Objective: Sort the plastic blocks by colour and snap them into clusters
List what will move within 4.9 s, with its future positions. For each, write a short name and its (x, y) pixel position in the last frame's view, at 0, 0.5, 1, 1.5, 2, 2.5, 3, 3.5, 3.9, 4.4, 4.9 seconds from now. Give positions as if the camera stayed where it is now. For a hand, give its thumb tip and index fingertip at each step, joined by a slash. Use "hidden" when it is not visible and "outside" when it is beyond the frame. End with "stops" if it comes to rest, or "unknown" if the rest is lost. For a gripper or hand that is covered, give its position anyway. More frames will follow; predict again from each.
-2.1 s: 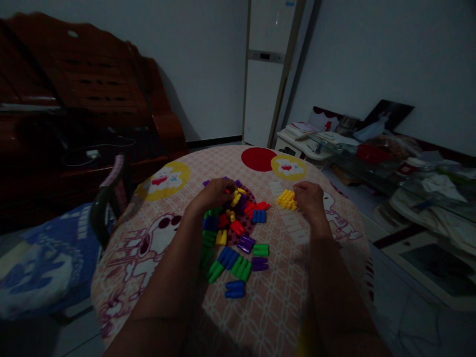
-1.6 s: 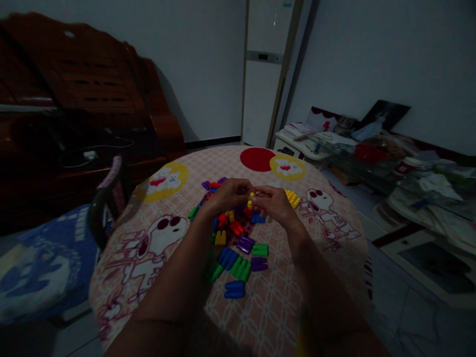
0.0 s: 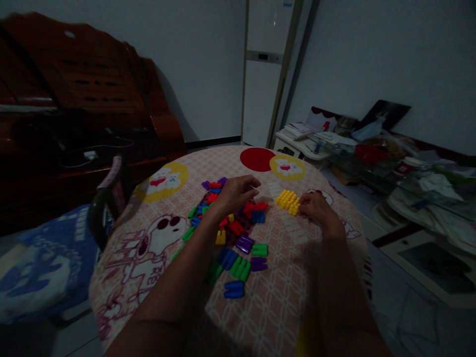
yellow plastic block: (231, 217) (231, 217) (231, 216) (252, 200) (289, 189) (275, 199) (277, 203) (285, 204) hidden hidden hidden
left hand: (257, 193)/(260, 188) (228, 196)/(232, 193) (225, 215)/(230, 213) (248, 202)/(252, 201) (259, 200)/(263, 196) (278, 206)/(273, 201) (274, 209)/(274, 206) (272, 205)/(273, 203) (266, 204)/(268, 203) (219, 184)/(221, 183) (200, 172)/(202, 172)
right hand: (300, 210)/(300, 209) (303, 204)/(302, 201) (267, 206)/(263, 207) (249, 205)/(250, 207) (285, 188)/(285, 191) (275, 189)/(274, 193) (282, 206)/(277, 202) (289, 207)/(286, 206) (289, 207)/(289, 204) (255, 213)/(252, 213) (221, 249)/(215, 239)

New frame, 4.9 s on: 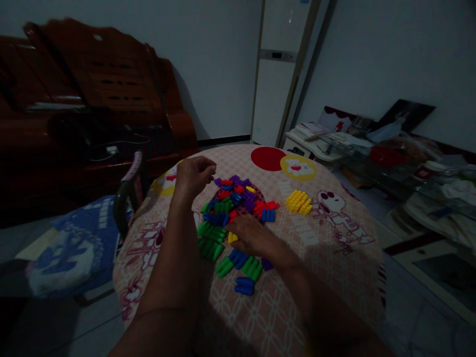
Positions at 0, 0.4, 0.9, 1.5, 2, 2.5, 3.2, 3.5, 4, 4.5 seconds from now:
yellow plastic block: (233, 237) (234, 238) (234, 236) (304, 206) (301, 209) (294, 220) (299, 211) (303, 210) hidden hidden
left hand: (215, 169)/(216, 168) (221, 169)/(222, 170) (225, 170)/(225, 170) (225, 169)/(225, 170) (223, 170)/(225, 170) (224, 170)/(225, 170) (229, 172)/(230, 173) (240, 177)/(242, 178) (256, 192)/(254, 192) (258, 199)/(257, 195)
right hand: (232, 244)/(226, 234) (233, 243)/(229, 239) (232, 239)/(228, 238) (308, 205)/(301, 203) (308, 207)/(298, 204) (303, 215)/(297, 218) (302, 215)/(298, 214) (306, 213)/(301, 212) (300, 206)/(296, 208) (268, 217)/(265, 217)

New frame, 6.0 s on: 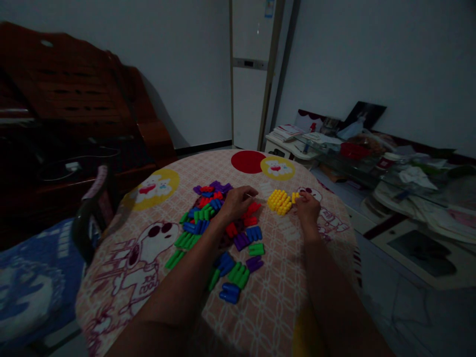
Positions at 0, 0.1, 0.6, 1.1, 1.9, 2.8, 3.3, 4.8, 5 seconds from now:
left hand: (252, 199)/(257, 196) (249, 198)/(254, 195) (226, 184)/(229, 181) (214, 191)/(217, 188) (201, 201)/(205, 199) (198, 205)/(201, 198) (201, 230)/(193, 229) (250, 219)/(255, 219) (237, 216)/(240, 215)
right hand: (297, 199)/(297, 194) (293, 202)/(292, 198) (292, 204)/(289, 200) (297, 203)/(294, 200) (298, 202)/(297, 194) (298, 201)/(297, 195) (298, 202)/(297, 195) (308, 198)/(311, 197) (312, 194)/(318, 191)

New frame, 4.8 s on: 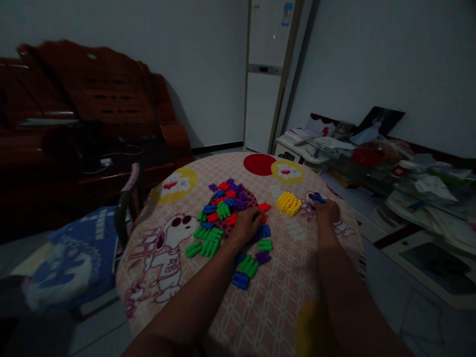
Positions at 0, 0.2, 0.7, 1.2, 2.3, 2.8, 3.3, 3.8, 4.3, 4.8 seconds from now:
blue plastic block: (264, 231) (264, 231) (261, 231) (265, 228) (335, 195) (316, 206) (307, 201) (307, 201) (307, 200) (311, 199)
blue plastic block: (236, 256) (236, 256) (236, 256) (240, 261) (247, 230) (247, 233) (250, 229) (286, 204) (304, 189) (306, 198)
left hand: (259, 218)/(264, 218) (248, 214)/(251, 214) (234, 250)/(238, 244) (241, 255)/(248, 254) (253, 222)/(251, 222) (253, 224)/(252, 224) (255, 221)/(254, 221) (282, 199)/(286, 196) (300, 187)/(304, 184) (303, 192)/(306, 191)
right hand: (316, 202)/(319, 202) (320, 198)/(326, 196) (265, 232)/(263, 232) (267, 234)/(267, 230) (334, 198)/(337, 200) (319, 202)/(320, 211) (324, 200)/(318, 205) (321, 200)/(317, 203) (306, 203)/(309, 199) (313, 205)/(313, 206)

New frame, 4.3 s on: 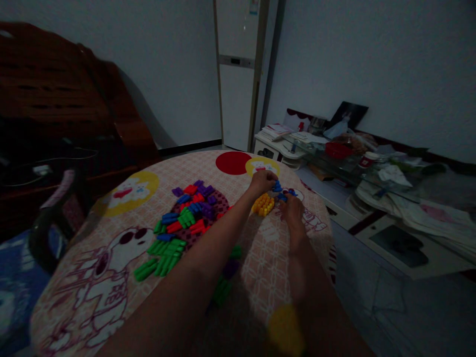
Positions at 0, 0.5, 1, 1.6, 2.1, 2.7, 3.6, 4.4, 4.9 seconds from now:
blue plastic block: hidden (195, 208) (195, 208) (195, 208) (195, 208) (197, 207) (265, 200) (296, 199) (296, 199)
left hand: (273, 184)/(277, 181) (277, 189)/(281, 188) (281, 194)/(286, 190) (288, 202)/(289, 194) (278, 195)/(283, 181) (194, 212)/(196, 204) (246, 205)/(243, 202) (205, 189)/(205, 188) (162, 200)/(160, 198)
right hand: (281, 201)/(284, 195) (288, 201)/(288, 203) (287, 204)/(288, 205) (293, 202)/(292, 189) (293, 201)/(297, 190) (295, 201)/(299, 191) (266, 199)/(266, 198) (300, 198)/(294, 202) (302, 200)/(298, 201)

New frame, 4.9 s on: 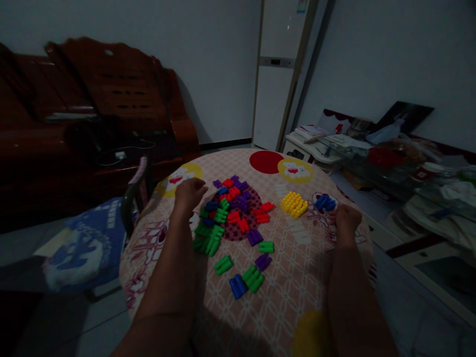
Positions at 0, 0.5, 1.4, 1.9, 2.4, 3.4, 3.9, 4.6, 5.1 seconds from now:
blue plastic block: (212, 205) (213, 204) (273, 215) (326, 198) (327, 204) hidden hidden hidden hidden
blue plastic block: hidden hidden hidden hidden hidden (223, 192) (267, 202) (293, 199) (329, 210)
left hand: (208, 189)/(206, 187) (212, 202)/(211, 201) (271, 207)/(270, 206) (236, 190)/(235, 187) (230, 187)/(228, 186) (223, 197)/(226, 191) (262, 202)/(263, 200) (270, 202)/(270, 195) (265, 197)/(264, 195)
right hand: (337, 206)/(332, 208) (343, 202)/(340, 197) (276, 216)/(274, 215) (328, 199)/(329, 195) (329, 205)/(328, 207) unknown

